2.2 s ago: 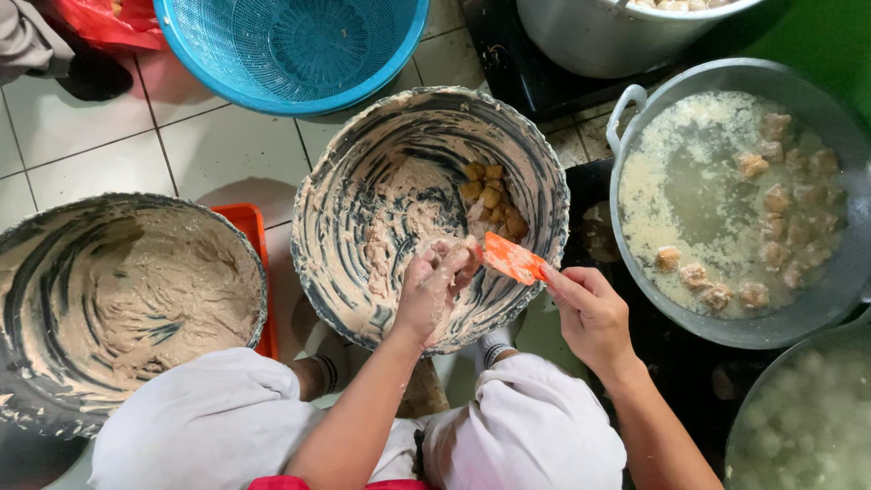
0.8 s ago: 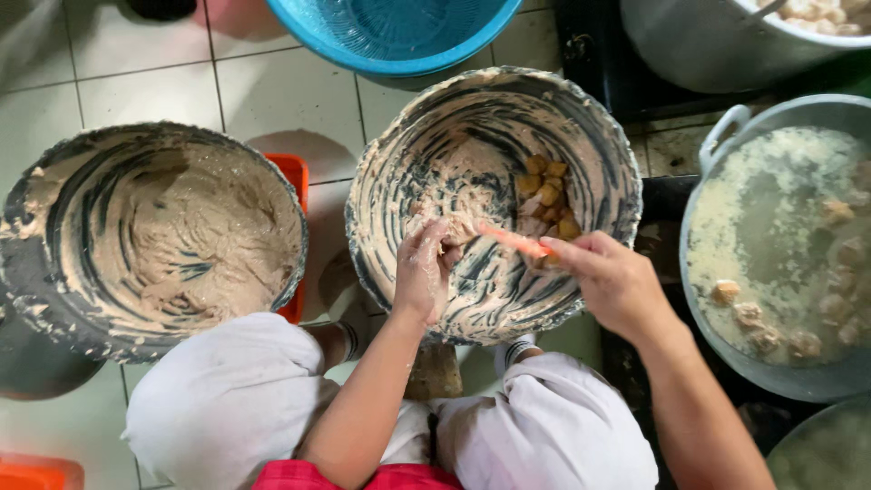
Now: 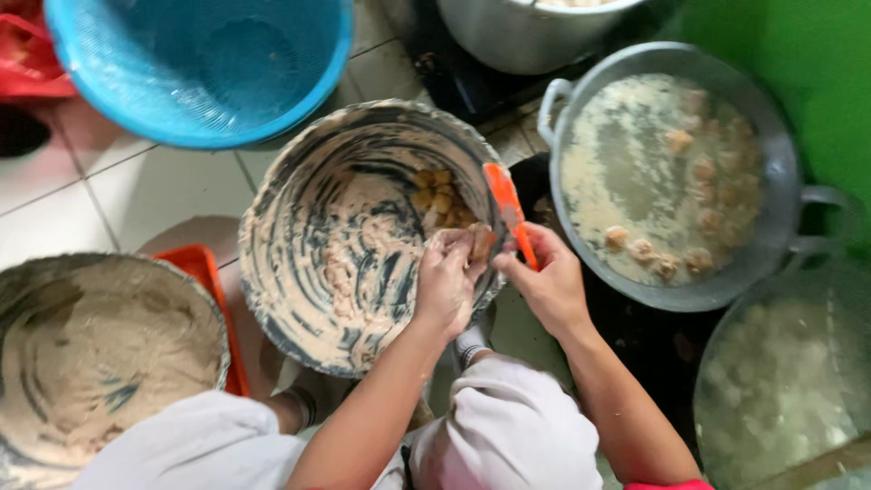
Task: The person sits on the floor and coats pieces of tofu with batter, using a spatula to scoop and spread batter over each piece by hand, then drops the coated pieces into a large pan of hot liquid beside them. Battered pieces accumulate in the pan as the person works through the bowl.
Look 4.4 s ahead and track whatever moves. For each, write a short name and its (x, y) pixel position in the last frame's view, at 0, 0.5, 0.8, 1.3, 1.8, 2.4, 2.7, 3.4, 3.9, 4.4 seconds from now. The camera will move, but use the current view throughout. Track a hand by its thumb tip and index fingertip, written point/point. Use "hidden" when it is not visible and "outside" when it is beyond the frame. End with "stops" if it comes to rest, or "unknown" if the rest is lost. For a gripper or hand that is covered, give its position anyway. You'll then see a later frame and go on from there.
orange spatula: (508, 207) (649, 241) (562, 236) (345, 249) (476, 195) (429, 170) (362, 172) (408, 238) (408, 237) (423, 237)
tofu piece: (479, 242) (592, 202) (667, 175) stops
tofu piece: hidden hidden hidden hidden (366, 254) (358, 250) (345, 247) (363, 228) (373, 239) (366, 240)
left hand: (465, 237)/(468, 236) (455, 173)/(447, 164) (421, 213)/(422, 215) (403, 242)/(419, 275) (370, 253)/(359, 254) (350, 257)/(352, 266) (343, 254)/(344, 258) (369, 244)/(370, 245) (375, 245)/(384, 242) (357, 254)/(357, 243)
right hand: (506, 261)/(517, 231) (638, 285)/(636, 279) (582, 275)/(587, 252) (380, 269)/(411, 265) (483, 240)/(492, 220) (434, 194)/(440, 172) (383, 193)/(370, 179) (446, 270)/(430, 257) (465, 277)/(432, 242) (479, 266)/(440, 238)

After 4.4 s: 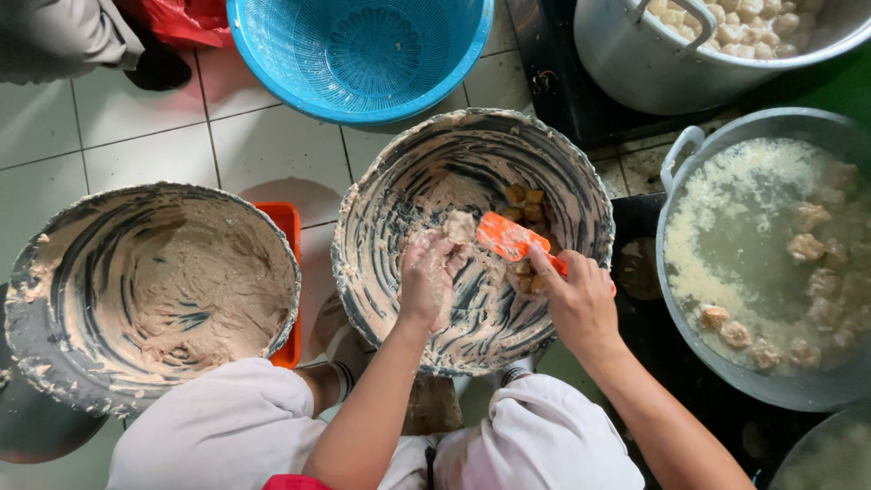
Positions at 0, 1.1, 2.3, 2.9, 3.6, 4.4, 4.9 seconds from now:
orange spatula: (514, 241) (445, 315) (575, 245) (668, 270) (679, 336) (665, 342) (585, 231)
tofu piece: (457, 229) (392, 245) (536, 263) (502, 246) (627, 235) (795, 223) (795, 223)
left hand: (446, 240)/(448, 230) (392, 262)/(392, 260) (521, 287)/(516, 283) (498, 272)/(502, 245) (639, 260)/(620, 227) (511, 201)/(509, 204) (462, 219)/(454, 210)
right hand: (563, 285)/(533, 246) (486, 296)/(459, 300) (536, 310)/(558, 272) (620, 310)/(629, 292) (626, 365)/(632, 349) (652, 386)/(647, 378) (574, 267)/(582, 259)

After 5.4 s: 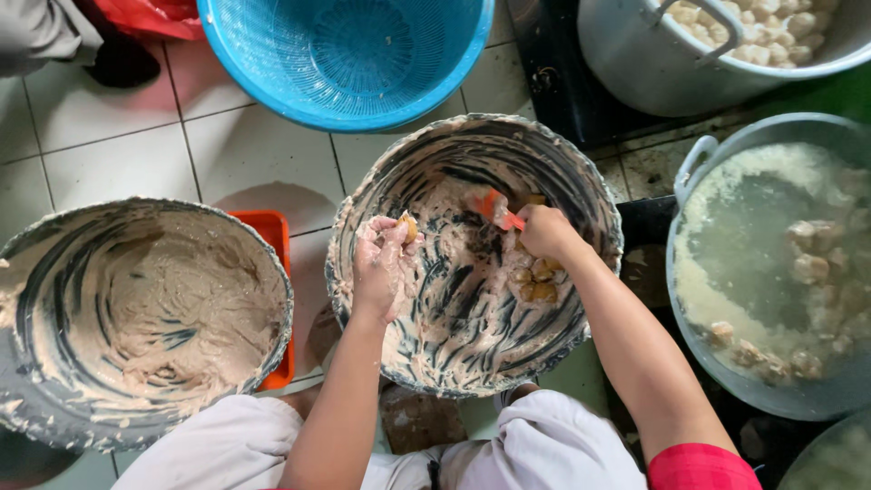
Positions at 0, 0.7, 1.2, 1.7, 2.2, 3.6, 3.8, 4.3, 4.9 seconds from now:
orange spatula: (497, 210) (424, 236) (500, 252) (517, 268) (542, 272) (565, 269) (588, 262) (574, 267) (572, 277)
tofu piece: (408, 229) (378, 235) (429, 241) (464, 253) (485, 237) (509, 239) (504, 244) (511, 261) (500, 248)
left hand: (400, 229)/(396, 225) (375, 249)/(365, 226) (435, 250)/(417, 247) (472, 255)/(472, 254) (492, 252)/(491, 262) (492, 244)/(501, 235) (488, 250)/(502, 238) (499, 266)/(514, 252) (486, 247)/(497, 235)
right hand: (517, 225)/(507, 211) (466, 247)/(448, 247) (536, 282)/(521, 274) (549, 304)/(533, 294) (566, 312)/(554, 299) (613, 323)/(597, 297) (623, 316)/(617, 290) (618, 324)/(606, 296) (601, 337)/(598, 306)

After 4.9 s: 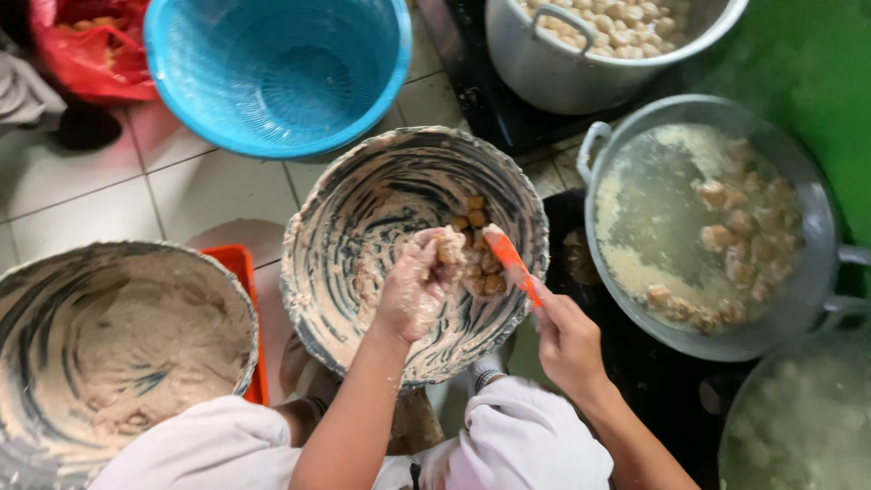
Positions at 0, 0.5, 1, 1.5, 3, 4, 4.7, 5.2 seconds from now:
orange spatula: (509, 260) (490, 311) (541, 286) (538, 279) (425, 284) (496, 253) (513, 259) (525, 274)
tofu piece: (449, 249) (580, 211) (631, 242) stops
tofu piece: hidden hidden hidden hidden (344, 259) (455, 252) (483, 258) (472, 262)
left hand: (428, 243)/(437, 232) (567, 208)/(565, 195) (466, 209)/(462, 189) (459, 199)/(466, 192) (342, 262)/(352, 264) (460, 263)/(460, 264) (465, 264)/(467, 257) (446, 266)/(450, 260)
right hand: (543, 311)/(534, 282) (511, 337)/(503, 314) (557, 337)/(554, 309) (562, 326)/(558, 302) (465, 290)/(452, 287) (516, 289)/(510, 275) (554, 298)/(544, 278) (550, 304)/(551, 290)

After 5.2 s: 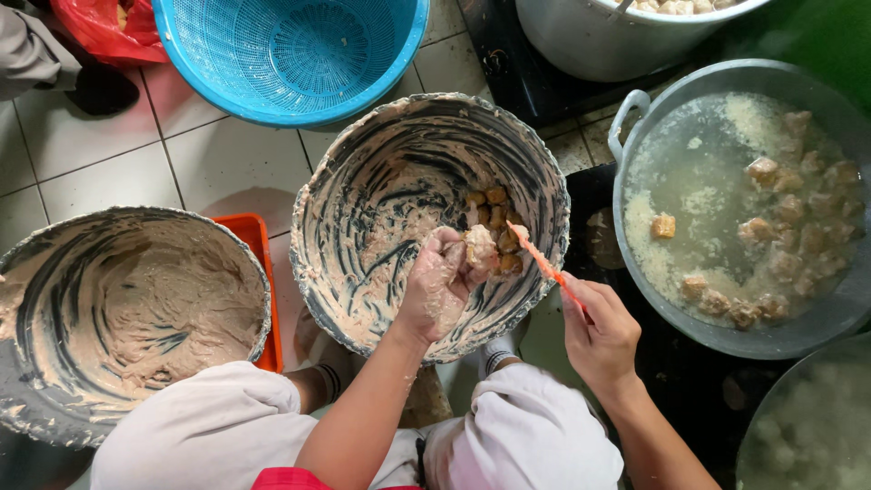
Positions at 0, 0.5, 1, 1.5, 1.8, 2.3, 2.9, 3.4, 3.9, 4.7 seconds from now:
orange spatula: (540, 259) (502, 283) (518, 278) (519, 286) (579, 284) (517, 267) (470, 282) (443, 327) (501, 225) (532, 240)
tofu piece: (479, 246) (467, 241) (461, 241) (681, 163) stops
tofu piece: hidden hidden hidden hidden hidden (450, 197) (383, 251) (401, 252) (462, 249) (480, 235)
left hand: (455, 247)/(460, 240) (450, 252)/(449, 234) (448, 238)/(450, 228) (589, 159)/(576, 124) (477, 205)/(475, 201) (449, 198)/(450, 189) (385, 253)/(388, 250) (404, 258)/(390, 253) (471, 259)/(454, 261) (474, 238)/(467, 245)
right hand: (565, 292)/(568, 278) (544, 324)/(534, 303) (552, 318)/(542, 302) (549, 327)/(546, 311) (596, 332)/(596, 310) (554, 297)/(551, 285) (460, 254)/(465, 257) (476, 309)/(466, 305) (520, 283)/(525, 252) (539, 294)/(546, 269)

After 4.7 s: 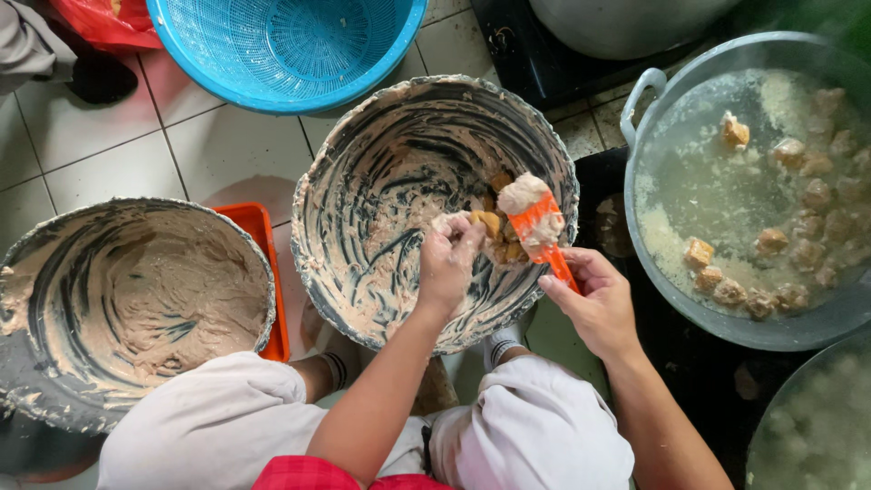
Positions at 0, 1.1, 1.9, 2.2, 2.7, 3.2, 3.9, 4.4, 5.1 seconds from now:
orange spatula: (539, 227) (617, 263) (548, 207) (542, 205) (546, 244) (550, 246) (570, 258) (530, 267) (532, 282)
tofu piece: (485, 223) (430, 136) stops
tofu piece: hidden hidden (531, 252) (528, 251) (508, 216) (516, 226) (499, 233) (495, 244) (494, 239)
left hand: (478, 226)/(472, 232) (499, 188)/(498, 182) (530, 269)/(520, 236) (521, 258)/(516, 254) (514, 230)/(505, 227) (515, 238)/(512, 240) (475, 237)/(475, 231) (484, 236)/(483, 237) (483, 240)/(482, 229)
right hand: (545, 282)/(553, 257) (607, 319)/(613, 299) (545, 265)/(558, 238) (542, 265)/(551, 238) (569, 291)/(562, 279) (585, 293)/(586, 275) (612, 299)/(601, 286) (572, 315)/(561, 300) (577, 323)/(574, 308)

